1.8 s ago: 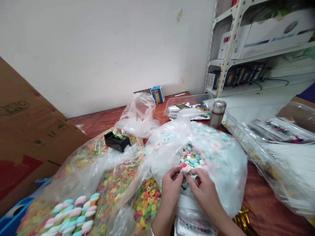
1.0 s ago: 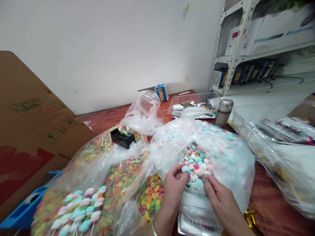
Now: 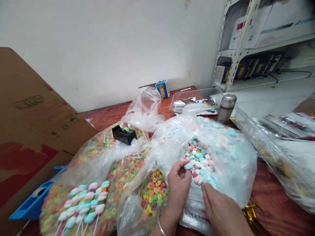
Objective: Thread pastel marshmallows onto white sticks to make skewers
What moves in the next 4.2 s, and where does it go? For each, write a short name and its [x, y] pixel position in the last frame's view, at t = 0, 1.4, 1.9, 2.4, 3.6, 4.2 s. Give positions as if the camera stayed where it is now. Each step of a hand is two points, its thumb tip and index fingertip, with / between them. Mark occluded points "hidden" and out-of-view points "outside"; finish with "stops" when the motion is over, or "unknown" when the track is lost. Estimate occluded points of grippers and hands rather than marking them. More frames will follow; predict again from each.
marshmallow skewer on white stick: [196, 176] [175, 189] [182, 189] [188, 187] [195, 162] [191, 160]
blue marshmallow: [188, 167] [171, 186] [178, 185] [184, 182] hidden hidden
left hand: [190, 171]/[190, 162] [164, 180]/[161, 180] [169, 178]/[167, 178] [181, 179]/[179, 179] [184, 160]/[187, 157] [187, 163]/[187, 160]
right hand: [205, 192]/[203, 196] [183, 200]/[187, 210] [191, 200]/[194, 210] [196, 201]/[197, 208] [199, 167]/[198, 176] [196, 162]/[193, 166]

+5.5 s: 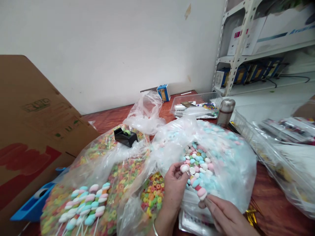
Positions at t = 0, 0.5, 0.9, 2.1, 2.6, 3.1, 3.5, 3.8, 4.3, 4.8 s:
marshmallow skewer on white stick: hidden [197, 186] [196, 184] [146, 207] [106, 211] [63, 216] stops
marshmallow skewer on white stick: hidden hidden hidden hidden hidden hidden [190, 198] [190, 197] [220, 201] [186, 164]
blue marshmallow: hidden [195, 182] [194, 180] [138, 216] hidden hidden hidden hidden hidden hidden
pink and white marshmallow: [185, 168] [188, 170] [188, 171] [144, 190] [111, 194] [71, 198] stops
left hand: [189, 171]/[186, 165] [192, 175]/[190, 167] [191, 175]/[190, 169] [130, 203]/[143, 194] unknown

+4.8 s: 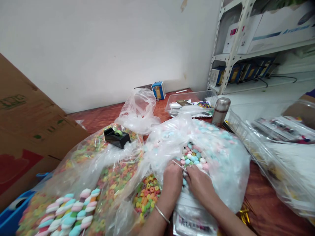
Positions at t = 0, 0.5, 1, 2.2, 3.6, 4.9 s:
marshmallow skewer on white stick: [181, 167] [201, 177] [186, 181] [169, 193] [174, 195] [184, 163]
pink and white marshmallow: hidden [189, 179] [177, 174] [167, 192] [175, 195] hidden
left hand: [183, 167]/[186, 168] [187, 174]/[190, 171] [182, 175]/[178, 168] [145, 199]/[152, 195] [164, 187]/[163, 186] [180, 162]/[184, 162]
right hand: [189, 176]/[185, 176] [191, 179]/[189, 181] [198, 201]/[192, 179] [177, 198]/[176, 203] [183, 206]/[182, 212] [189, 169]/[186, 167]

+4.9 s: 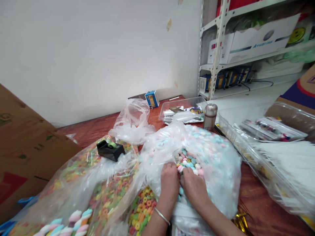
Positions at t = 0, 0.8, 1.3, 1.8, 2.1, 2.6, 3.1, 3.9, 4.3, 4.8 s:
marshmallow skewer on white stick: [180, 170] [188, 191] [191, 185] [192, 179] [191, 186] [197, 191] [192, 201] [184, 191] [178, 202] [173, 217]
pink and white marshmallow: hidden [190, 192] [194, 185] [194, 179] [193, 188] [200, 194] [195, 205] [187, 194] [181, 205] [177, 221]
blue and white marshmallow: hidden [182, 182] [184, 188] [186, 185] [186, 191] [177, 182] [179, 181] [180, 185] [174, 197] [167, 212]
left hand: [176, 170]/[180, 169] [188, 186]/[185, 175] [187, 191]/[187, 175] [187, 189]/[187, 180] [193, 196]/[191, 180] [182, 184]/[178, 176] [183, 186]/[180, 176] [167, 204]/[169, 188] [154, 206]/[158, 210] [157, 204]/[156, 206]
right hand: [185, 176]/[182, 175] [191, 194]/[185, 186] [191, 191]/[187, 182] [188, 187]/[186, 180] [189, 191]/[187, 187] [199, 201]/[197, 206] [194, 212]/[197, 230] [188, 202]/[192, 214] [187, 218]/[190, 227] [185, 231]/outside

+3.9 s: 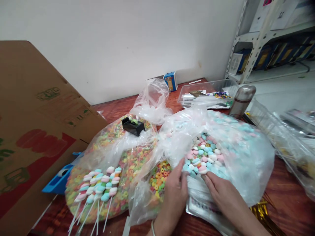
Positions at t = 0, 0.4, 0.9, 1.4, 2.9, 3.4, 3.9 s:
marshmallow skewer on white stick: [200, 167] [192, 175] [186, 185] [193, 182] [204, 171] [205, 140] [209, 142]
pink and white marshmallow: [203, 170] [195, 178] [190, 189] [197, 185] [205, 175] [207, 142] [211, 144]
blue and white marshmallow: [196, 162] [189, 171] [181, 181] [188, 177] [203, 169] [203, 136] [207, 138]
left hand: [183, 174]/[186, 162] [170, 174]/[173, 177] [174, 172]/[172, 174] [174, 182]/[178, 181] [200, 159]/[208, 162] [198, 149]/[204, 145] [202, 145]/[203, 143]
right hand: [204, 177]/[206, 187] [200, 188]/[202, 196] [198, 197]/[195, 203] [201, 193]/[200, 202] [207, 176]/[199, 177] [208, 148]/[206, 147] [208, 149]/[205, 147]

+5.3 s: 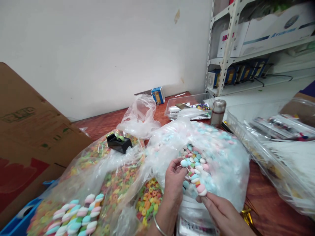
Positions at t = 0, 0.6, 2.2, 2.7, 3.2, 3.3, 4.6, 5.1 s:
marshmallow skewer on white stick: [198, 184] [198, 185] [177, 196] [56, 221] [54, 227] stops
thin white stick: hidden hidden hidden hidden hidden hidden [190, 201] [196, 185]
pink and white marshmallow: [202, 190] [202, 192] [177, 209] [117, 228] outside outside outside hidden
blue and white marshmallow: [195, 179] [196, 180] [178, 192] hidden hidden hidden hidden hidden
blue and white marshmallow: [185, 163] [186, 164] [171, 182] [59, 207] [57, 214] [56, 216] [56, 216] hidden
left hand: [189, 167]/[184, 160] [189, 169]/[184, 163] [168, 182]/[174, 180] [65, 202]/[63, 204] unknown
right hand: [201, 196]/[199, 209] [201, 195]/[197, 206] [178, 213]/[173, 206] [208, 227]/[209, 234] [193, 205]/[192, 206] [195, 205]/[190, 195] [215, 193]/[208, 185] [203, 194]/[196, 195]

